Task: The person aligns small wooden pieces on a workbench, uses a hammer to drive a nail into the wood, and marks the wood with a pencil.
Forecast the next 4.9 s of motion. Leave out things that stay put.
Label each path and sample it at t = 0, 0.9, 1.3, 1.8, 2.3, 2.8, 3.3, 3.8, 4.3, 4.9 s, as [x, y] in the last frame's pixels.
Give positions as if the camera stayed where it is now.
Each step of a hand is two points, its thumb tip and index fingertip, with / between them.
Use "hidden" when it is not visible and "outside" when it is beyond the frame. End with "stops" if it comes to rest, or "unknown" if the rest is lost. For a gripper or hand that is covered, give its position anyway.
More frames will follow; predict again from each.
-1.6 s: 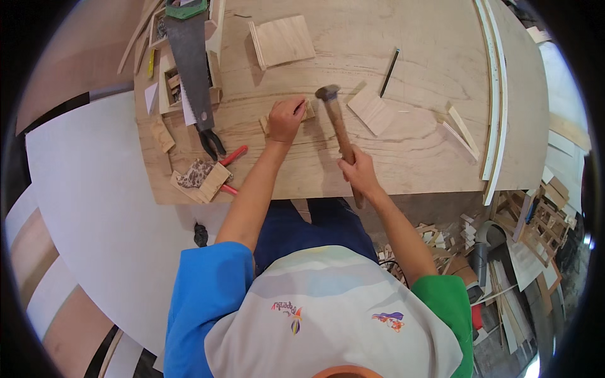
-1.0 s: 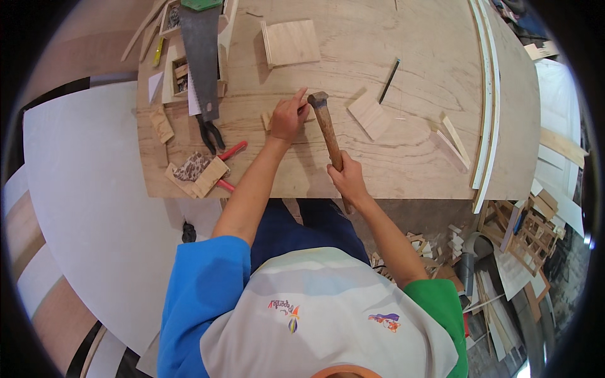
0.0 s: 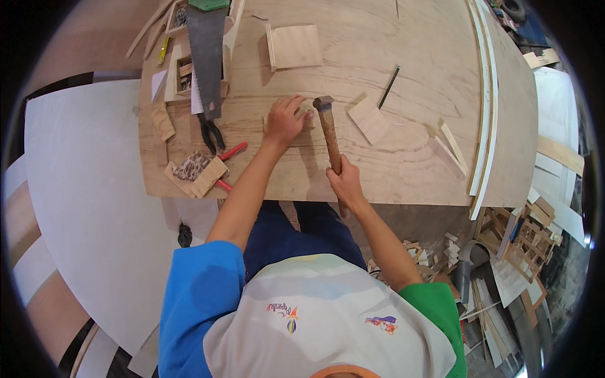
wooden-handled hammer: [332, 144] [334, 145] [330, 146] [326, 149] [324, 149] [325, 145] [350, 130] [353, 126] [370, 130] [370, 130]
small narrow plywood workpiece: [288, 122] [293, 117] [293, 117] [291, 117] [289, 117] [288, 117] [295, 120] [296, 124] [288, 107] [277, 79]
square plywood panel with raised edge: [294, 46] [294, 46] [294, 46] [294, 46] [294, 46] [294, 46] [294, 46] [294, 46] [294, 46] [292, 64]
left hand: [309, 111]/[304, 97] [300, 118]/[296, 114] [300, 118]/[296, 115] [299, 119]/[296, 116] [300, 116]/[295, 114] [299, 116]/[295, 112] [303, 131]/[301, 112] [313, 129]/[306, 108] [300, 114]/[285, 97] [289, 86]/[272, 68]
right hand: [329, 169]/[335, 167] [325, 170]/[330, 167] [326, 170]/[332, 165] [325, 171]/[331, 167] [324, 171]/[330, 166] [324, 167]/[331, 163] [341, 146]/[344, 145] [348, 137]/[360, 123] [302, 92]/[308, 77] [298, 81]/[295, 50]

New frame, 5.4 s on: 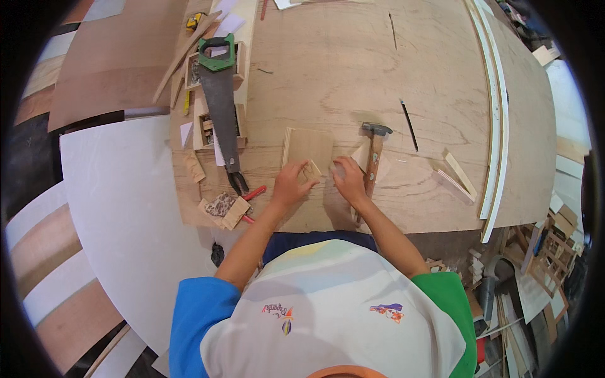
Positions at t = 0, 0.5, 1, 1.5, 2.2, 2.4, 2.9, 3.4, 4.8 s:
small narrow plywood workpiece: [308, 172] [245, 175] [215, 155] [214, 151] [211, 148] [210, 148] [210, 145] [213, 143] [312, 194]
green-handled hand saw: [220, 104] [220, 104] [224, 95] [233, 88] [237, 87] [229, 93] stops
left hand: [316, 184]/[306, 162] [254, 172]/[238, 167] [222, 153]/[210, 151] [219, 151]/[210, 145] [216, 148]/[208, 143] [215, 148]/[208, 142] [216, 144]/[208, 138] [218, 143]/[210, 136] [310, 191]/[313, 183]
right hand: [334, 171]/[336, 161] [260, 149]/[258, 144] [224, 128]/[227, 128] [227, 125]/[231, 125] [229, 125]/[233, 124] [223, 123]/[225, 121] [221, 121]/[222, 120] [222, 119]/[227, 119] [326, 194]/[328, 187]

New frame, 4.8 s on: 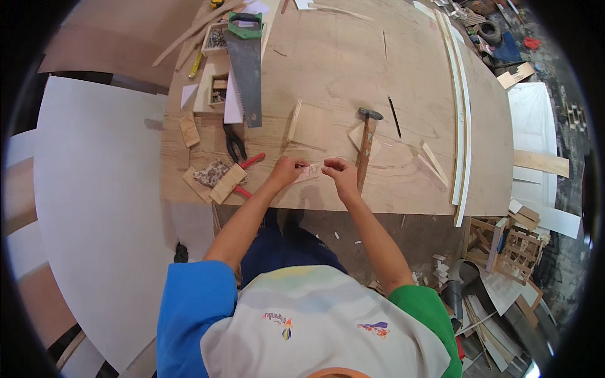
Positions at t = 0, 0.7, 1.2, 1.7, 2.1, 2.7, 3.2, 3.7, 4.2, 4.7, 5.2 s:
left hand: [305, 170]/[307, 162] [291, 186]/[283, 166] [292, 184]/[283, 166] [291, 184]/[281, 165] [291, 183]/[281, 165] [292, 183]/[281, 164] [291, 183]/[282, 164] [290, 183]/[282, 164] [287, 175]/[283, 163] stops
right hand: [325, 169]/[325, 163] [321, 163]/[322, 159] [297, 171]/[297, 167] [295, 168]/[294, 164] stops

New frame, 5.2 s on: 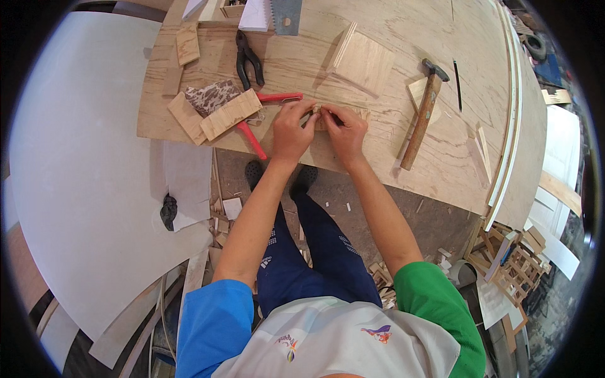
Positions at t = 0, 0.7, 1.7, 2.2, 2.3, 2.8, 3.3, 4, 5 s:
wooden-handled hammer: [423, 113] [423, 113] [421, 121] [396, 119] [397, 109] [349, 91] [358, 141] [360, 171] [365, 167]
small narrow plywood workpiece: [332, 119] [336, 121] [338, 118] [338, 119] [339, 119] [337, 121] [343, 160] [328, 173] [324, 170]
left hand: [315, 115]/[312, 101] [313, 113]/[314, 107] [317, 111]/[311, 111] [316, 112]/[311, 111] [317, 111]/[312, 110] [318, 113]/[314, 109] [338, 141]/[337, 137] [336, 151]/[338, 146] [332, 147]/[334, 141]
right hand: [325, 113]/[326, 107] [325, 118]/[323, 110] [399, 144]/[408, 137] [371, 160]/[387, 145] [370, 145]/[386, 132] [354, 132]/[363, 113] [349, 183]/[365, 168] [313, 188]/[338, 186] [330, 183]/[342, 182]

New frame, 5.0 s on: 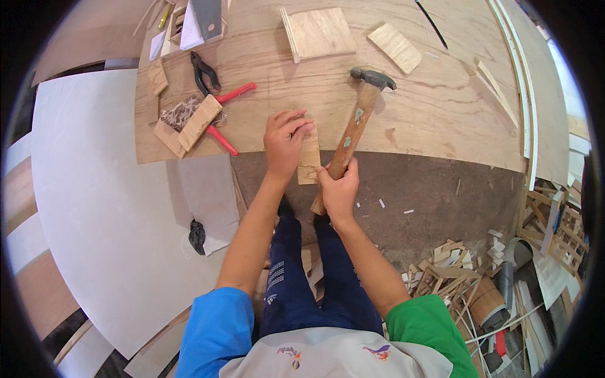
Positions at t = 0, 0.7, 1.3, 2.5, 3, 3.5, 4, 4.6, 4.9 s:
wooden-handled hammer: [350, 138] [345, 138] [344, 136] [345, 137] [346, 138] [345, 139] [350, 141] [359, 155] [353, 165]
left hand: [308, 127]/[308, 120] [308, 125]/[310, 119] [299, 124]/[301, 114] [307, 125]/[309, 117] [308, 126]/[309, 118] [308, 128]/[311, 118] [312, 127]/[311, 107] stops
right hand: [320, 168]/[334, 164] [318, 167]/[331, 162] [318, 167]/[331, 161] [319, 167]/[332, 162] [321, 167]/[332, 162] [320, 167]/[332, 161] [323, 166]/[337, 161] [357, 205]/[368, 184] [358, 215]/[366, 192]

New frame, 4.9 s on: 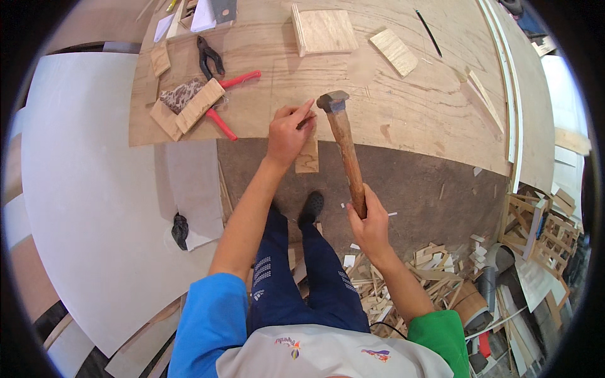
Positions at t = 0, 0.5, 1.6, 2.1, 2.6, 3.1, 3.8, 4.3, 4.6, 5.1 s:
left hand: [313, 122]/[312, 99] [313, 121]/[312, 101] [314, 120]/[313, 104] [314, 120]/[312, 101] [313, 119]/[310, 101] [316, 121]/[313, 108] [316, 120]/[313, 113] [315, 120]/[313, 113] [314, 120]/[313, 112] [308, 120]/[307, 110]

